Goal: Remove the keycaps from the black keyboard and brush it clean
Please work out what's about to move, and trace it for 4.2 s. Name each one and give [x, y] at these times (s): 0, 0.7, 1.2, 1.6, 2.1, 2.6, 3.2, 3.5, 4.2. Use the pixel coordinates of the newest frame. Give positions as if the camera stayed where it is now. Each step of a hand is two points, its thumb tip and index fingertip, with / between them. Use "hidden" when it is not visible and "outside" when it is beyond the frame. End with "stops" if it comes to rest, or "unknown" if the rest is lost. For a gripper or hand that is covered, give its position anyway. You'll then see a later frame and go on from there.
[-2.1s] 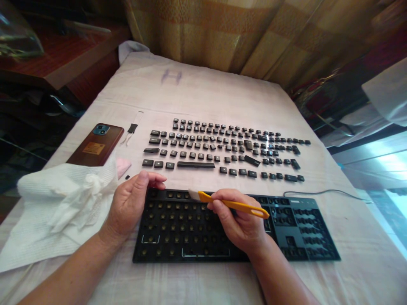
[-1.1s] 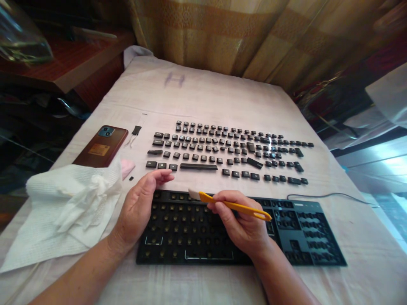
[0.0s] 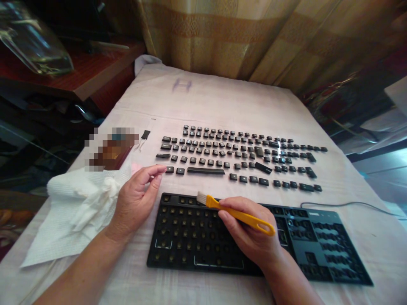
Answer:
small yellow-handled brush: [235, 213] [236, 222] [236, 218] [234, 218] [230, 219] [230, 221] [230, 223] [228, 228] [223, 223]
left hand: [161, 176]/[166, 170] [169, 184]/[174, 177] [171, 186]/[175, 178] [170, 186]/[175, 181] stops
right hand: [222, 210]/[218, 210] [221, 216]/[218, 218] [223, 212]/[219, 215] [221, 211]/[216, 215] [219, 214]/[213, 217] [219, 215]/[213, 219] [219, 216]/[212, 219] [215, 222]/[208, 223] [214, 217]/[206, 218]

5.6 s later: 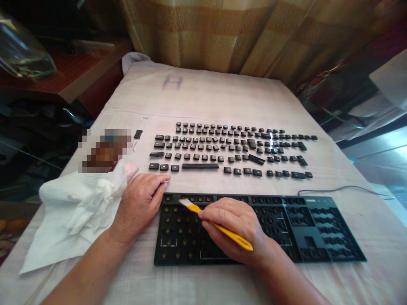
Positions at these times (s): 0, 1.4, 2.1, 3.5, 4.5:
small yellow-handled brush: [216, 224] [207, 224] [204, 224] [234, 219] [196, 249]
right hand: [204, 219]/[199, 220] [202, 223]/[193, 224] [200, 224]/[189, 222] [221, 217]/[216, 217] [192, 249]/[185, 252]

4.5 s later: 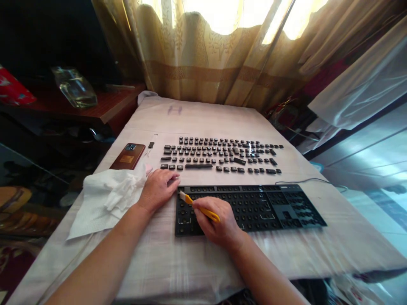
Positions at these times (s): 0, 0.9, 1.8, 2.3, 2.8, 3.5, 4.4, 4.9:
small yellow-handled brush: [200, 208] [200, 204] [205, 201] [202, 203] [203, 203] [213, 201] stops
right hand: [197, 208]/[192, 209] [199, 206]/[193, 205] [203, 203]/[197, 200] [201, 204]/[194, 202] [202, 205]/[194, 201] [208, 201]/[203, 201] stops

